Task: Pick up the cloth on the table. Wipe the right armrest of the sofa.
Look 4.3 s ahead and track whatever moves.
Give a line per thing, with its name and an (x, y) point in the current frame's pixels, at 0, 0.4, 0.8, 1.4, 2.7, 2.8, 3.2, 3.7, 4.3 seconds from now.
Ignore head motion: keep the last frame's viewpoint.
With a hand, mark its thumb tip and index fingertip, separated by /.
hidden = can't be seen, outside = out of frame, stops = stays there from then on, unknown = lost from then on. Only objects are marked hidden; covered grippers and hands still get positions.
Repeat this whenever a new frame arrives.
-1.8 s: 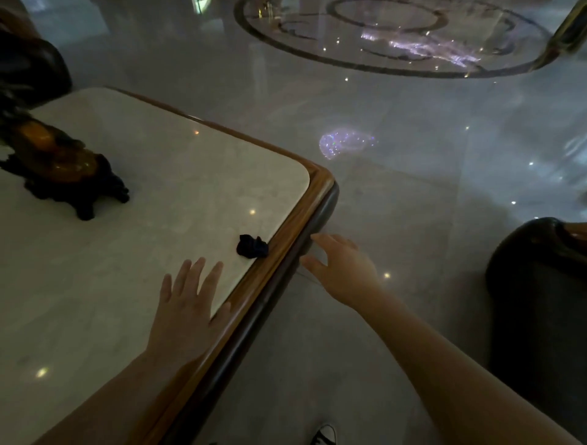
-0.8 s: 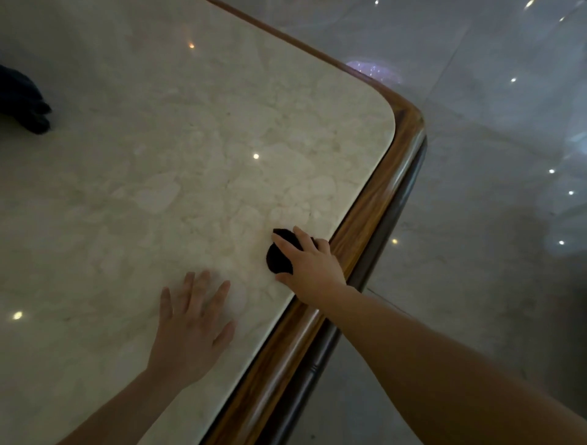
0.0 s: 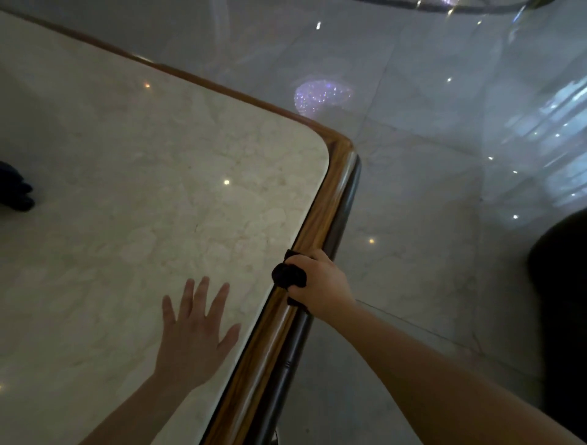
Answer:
small dark cloth: (292, 275) (412, 286) outside outside hidden hidden hidden outside outside
left hand: (236, 324)/(220, 293) (325, 337)/(304, 284) outside/(530, 319) unknown
right hand: (288, 286)/(286, 258) (413, 302)/(412, 259) outside unknown

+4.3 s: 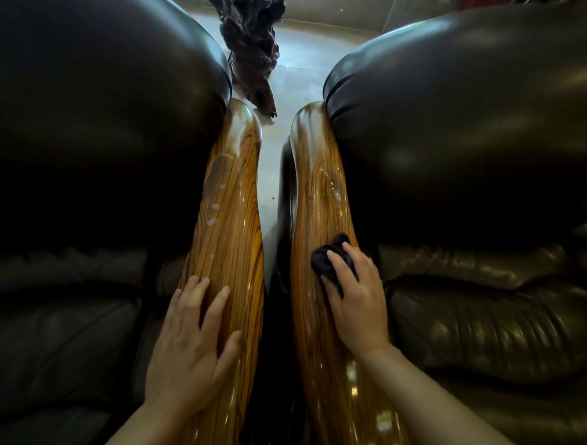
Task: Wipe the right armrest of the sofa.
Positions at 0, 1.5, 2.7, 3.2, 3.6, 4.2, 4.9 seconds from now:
small dark cloth: (333, 260) (331, 216) (316, 176) (313, 216) (306, 158) (316, 147) (319, 297)
right hand: (328, 280)/(332, 253) (324, 228)/(336, 205) (303, 188)/(302, 166) (302, 238)/(295, 212) (287, 174)/(285, 163) (298, 157)/(301, 138) (302, 340)/(291, 307)

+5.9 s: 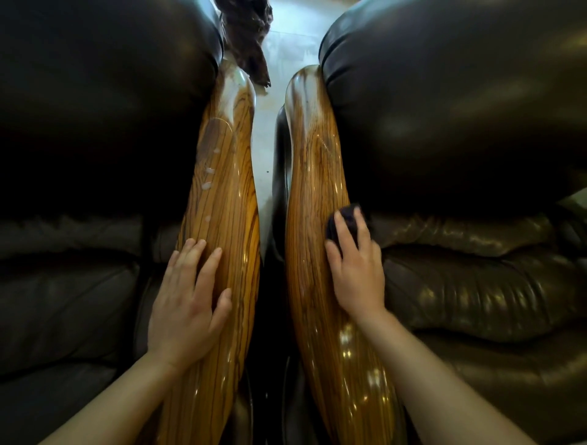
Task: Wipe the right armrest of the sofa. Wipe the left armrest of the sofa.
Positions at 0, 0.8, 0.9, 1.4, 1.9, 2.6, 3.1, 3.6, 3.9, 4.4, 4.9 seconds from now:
small dark cloth: (347, 229) (208, 215) (216, 237) (232, 226) (237, 172) (211, 192) (210, 169) (193, 201) (213, 146) (205, 151) (232, 101)
left hand: (226, 288)/(215, 249) (193, 286)/(195, 270) (196, 287)/(196, 269) (208, 289)/(207, 266) (210, 288)/(208, 266) stops
right hand: (330, 242)/(339, 213) (203, 238)/(185, 219) (210, 268)/(195, 248) (218, 253)/(210, 221) (220, 185)/(222, 156) (207, 214)/(197, 199) (194, 190)/(188, 170) (191, 221)/(177, 208) (196, 163)/(193, 138) (193, 133)/(188, 126) (198, 127)/(218, 101)

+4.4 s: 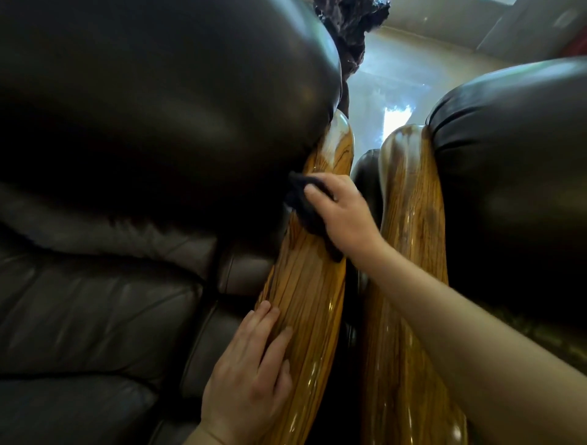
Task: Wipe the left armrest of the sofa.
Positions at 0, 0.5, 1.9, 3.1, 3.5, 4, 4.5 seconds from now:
small dark cloth: (311, 207) (340, 154) (280, 333) outside outside (251, 417) (226, 444)
left hand: (284, 359)/(287, 329) (285, 360)/(290, 327) (267, 423)/(275, 387) outside outside outside outside
right hand: (307, 189)/(300, 179) (302, 174)/(323, 149) (281, 375)/(268, 343) outside outside outside/(249, 411) outside

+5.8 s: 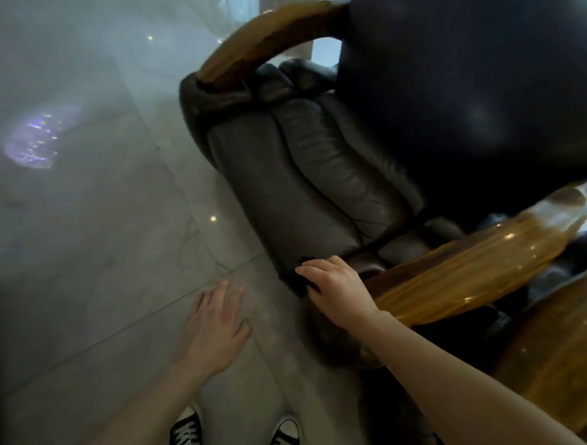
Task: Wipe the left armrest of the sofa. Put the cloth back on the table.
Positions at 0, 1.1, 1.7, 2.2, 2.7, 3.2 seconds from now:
small dark cloth: (306, 273) outside outside outside outside outside
left hand: (247, 320)/(239, 290) outside outside outside outside outside
right hand: (307, 283)/(294, 266) outside outside outside outside outside

